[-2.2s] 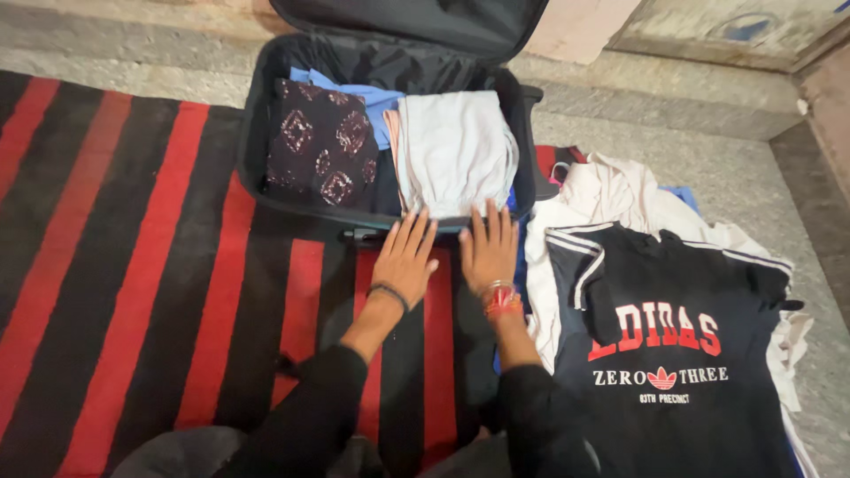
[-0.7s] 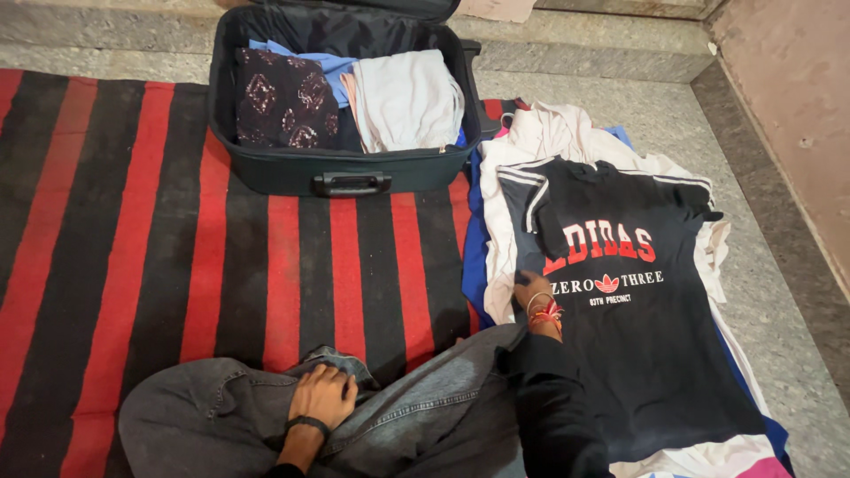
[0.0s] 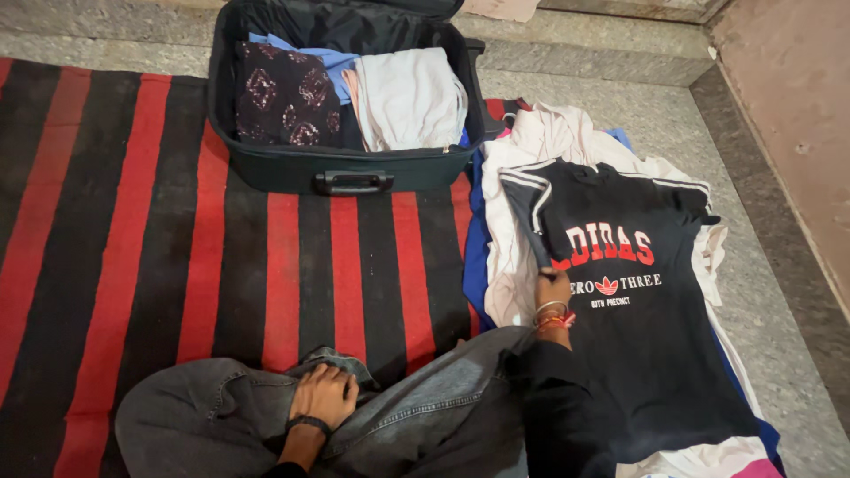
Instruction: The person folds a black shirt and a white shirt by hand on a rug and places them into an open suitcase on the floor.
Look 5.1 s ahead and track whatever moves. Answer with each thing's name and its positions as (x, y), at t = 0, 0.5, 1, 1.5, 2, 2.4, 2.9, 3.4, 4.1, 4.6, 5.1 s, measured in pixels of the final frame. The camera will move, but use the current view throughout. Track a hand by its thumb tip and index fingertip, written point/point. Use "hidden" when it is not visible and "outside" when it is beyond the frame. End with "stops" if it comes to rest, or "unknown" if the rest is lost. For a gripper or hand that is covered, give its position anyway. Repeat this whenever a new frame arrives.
black Adidas T-shirt: (624, 292) (609, 300) (432, 325) (383, 302) (363, 310) (327, 223) (324, 347) (346, 309) (341, 306) (346, 314) (338, 308)
left hand: (353, 379)/(345, 382) (363, 382)/(353, 380) (324, 379)/(308, 353) (224, 329)/(215, 288) (169, 333)/(157, 323) outside outside (186, 246)/(169, 224) (181, 285)/(183, 260) (217, 352)/(212, 337) (147, 286)/(127, 281)
right hand: (543, 272)/(545, 267) (513, 280)/(506, 266) (372, 424)/(352, 374) (460, 341)/(463, 326) (502, 280)/(501, 263) (611, 196)/(612, 170) (572, 373)/(564, 362) (488, 240)/(495, 223) (492, 267)/(487, 264) (482, 299)/(475, 293) (492, 269)/(493, 266)

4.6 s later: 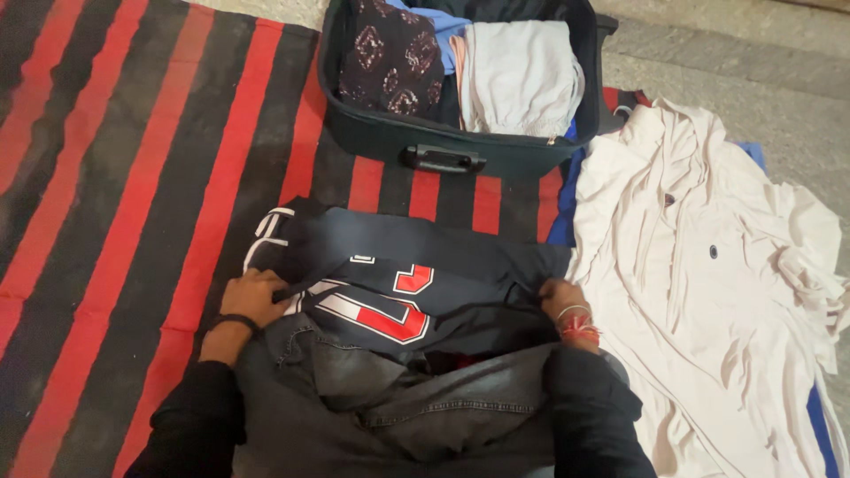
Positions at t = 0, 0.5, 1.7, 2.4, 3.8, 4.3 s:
black Adidas T-shirt: (405, 281) (399, 277) (411, 235) (410, 225) (399, 271) (400, 273)
left hand: (290, 296)/(286, 280) (239, 223)/(223, 215) (366, 268)/(369, 251) (330, 273)/(320, 264) (318, 452)/(318, 416) (323, 392)/(309, 384)
right hand: (549, 297)/(543, 288) (567, 268)/(568, 264) (492, 274)/(493, 264) (510, 288)/(489, 292) (511, 323)/(511, 309) (479, 352)/(500, 302)

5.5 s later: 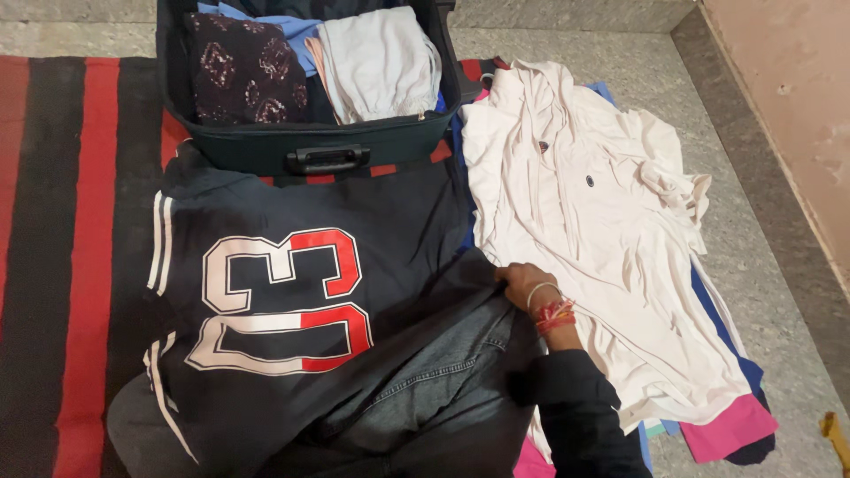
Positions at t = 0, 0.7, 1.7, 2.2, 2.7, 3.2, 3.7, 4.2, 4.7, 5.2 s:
black Adidas T-shirt: (312, 292) (323, 254) (319, 259) (312, 258) (311, 259) (313, 259) (315, 259) (315, 260) (313, 260) (306, 265)
left hand: (190, 461)/(186, 437) (173, 250)/(115, 207) (189, 323)/(180, 327) (102, 334)/(108, 333) (112, 335)/(108, 340) (104, 334)/(100, 335) (109, 335)/(105, 348) (152, 355)/(118, 386) (119, 333)/(105, 329) (114, 391)/(78, 385)
right hand: (512, 288)/(497, 280) (470, 248)/(472, 225) (465, 274)/(485, 233) (474, 234)/(488, 225) (459, 239)/(473, 237) (455, 238)/(481, 251) (454, 286)/(473, 271) (446, 296)/(457, 250) (449, 279)/(450, 269) (479, 271)/(480, 268)

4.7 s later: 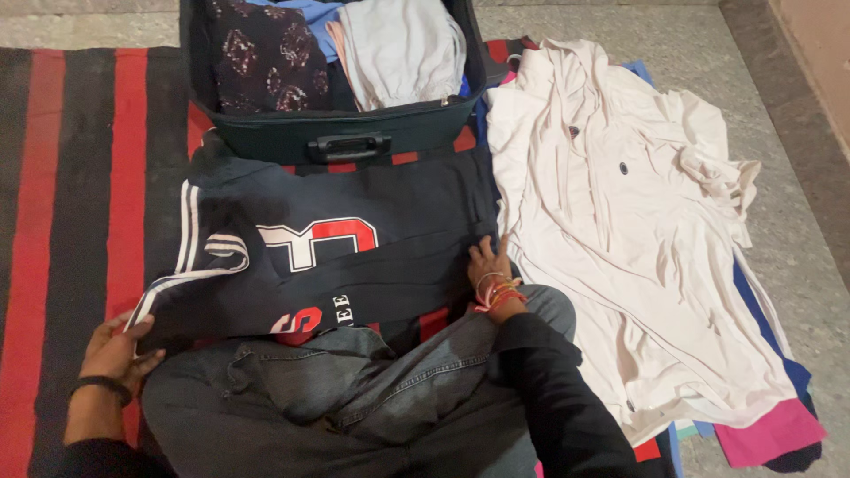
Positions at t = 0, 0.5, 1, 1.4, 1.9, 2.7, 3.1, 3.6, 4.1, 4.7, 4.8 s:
black Adidas T-shirt: (335, 250) (328, 254) (334, 253) (340, 253) (346, 244) (336, 255) (338, 267) (335, 278) (334, 279) (331, 277) (327, 276)
left hand: (150, 318)/(138, 314) (147, 372)/(115, 365) (273, 325)/(259, 319) (260, 270)/(255, 265) (271, 176)/(276, 159) (181, 199)/(176, 183) (223, 307)/(224, 291) (238, 326)/(239, 322) (222, 307)/(159, 291) (228, 309)/(170, 287) (216, 291)/(173, 273)
right hand: (472, 271)/(473, 260) (504, 263)/(505, 260) (470, 275)/(451, 251) (453, 247)/(446, 235) (439, 182)/(435, 173) (464, 192)/(459, 175) (493, 232)/(489, 231) (497, 244)/(497, 237) (478, 245)/(502, 244) (473, 234)/(493, 220) (463, 231)/(483, 222)

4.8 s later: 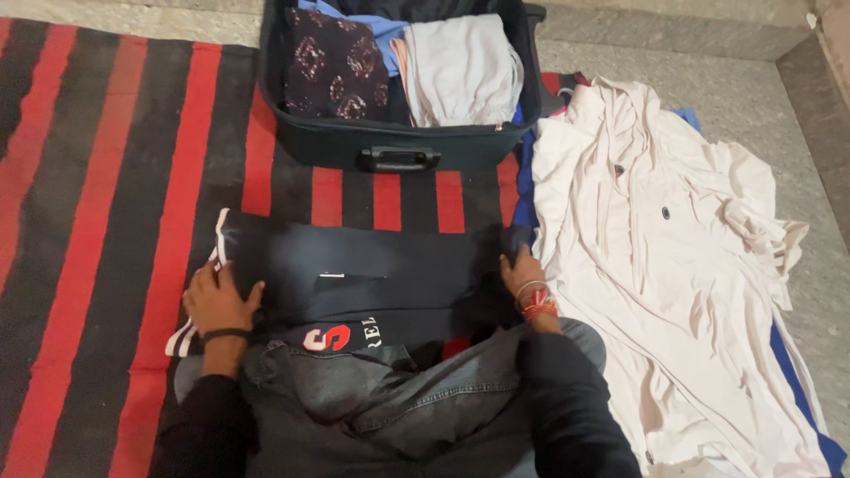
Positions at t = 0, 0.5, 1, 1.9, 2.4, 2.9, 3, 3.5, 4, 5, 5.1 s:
black Adidas T-shirt: (365, 283) (341, 282) (342, 281) (445, 270) (448, 265) (448, 267) (447, 266) (432, 268) (395, 268) (411, 275) (409, 281)
left hand: (262, 283)/(226, 260) (371, 302)/(364, 282) (384, 320)/(375, 294) (404, 348)/(412, 310) (358, 322)/(330, 291) (343, 305)/(333, 298) (341, 304)/(332, 300) (340, 293)/(334, 295) (337, 286)/(342, 291) (384, 327)/(410, 310) (374, 367)/(396, 337)
right hand: (501, 256)/(521, 250) (373, 317)/(373, 296) (443, 271)/(453, 263) (554, 249)/(571, 246) (538, 268)/(574, 256) (529, 278)/(561, 248) (539, 269)/(575, 249) (505, 258)/(507, 238) (336, 337)/(331, 308) (505, 289)/(478, 294) (503, 289)/(481, 295)

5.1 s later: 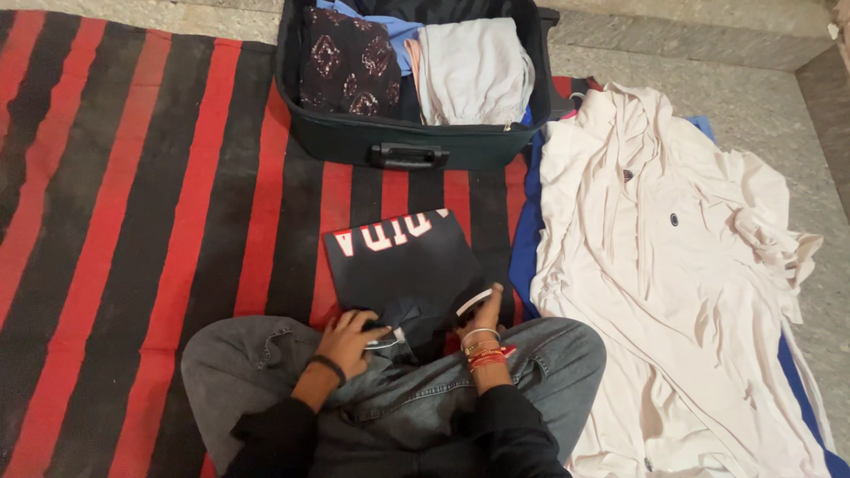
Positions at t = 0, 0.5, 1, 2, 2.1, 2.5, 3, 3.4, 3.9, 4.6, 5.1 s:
black Adidas T-shirt: (405, 276) (399, 277) (398, 282) (399, 283) (400, 282) (398, 276) (400, 114) (369, 34) (366, 65) (364, 56) (370, 65)
left hand: (367, 358)/(389, 330) (368, 320)/(354, 318) (358, 314)/(354, 298) (361, 309)/(360, 305) (361, 311)/(359, 305) (360, 304)/(356, 294) (333, 144)/(332, 116) (331, 78)/(313, 53) (328, 78)/(345, 48) (327, 109)/(322, 87) (373, 330)/(367, 312)
right hand: (499, 287)/(478, 293) (448, 291)/(468, 285) (442, 309)/(447, 301) (435, 305)/(444, 300) (436, 303)/(445, 298) (434, 303)/(440, 293) (465, 146)/(465, 117) (414, 73)/(419, 60) (403, 129)/(389, 61) (392, 113)/(392, 97) (562, 258)/(570, 242)

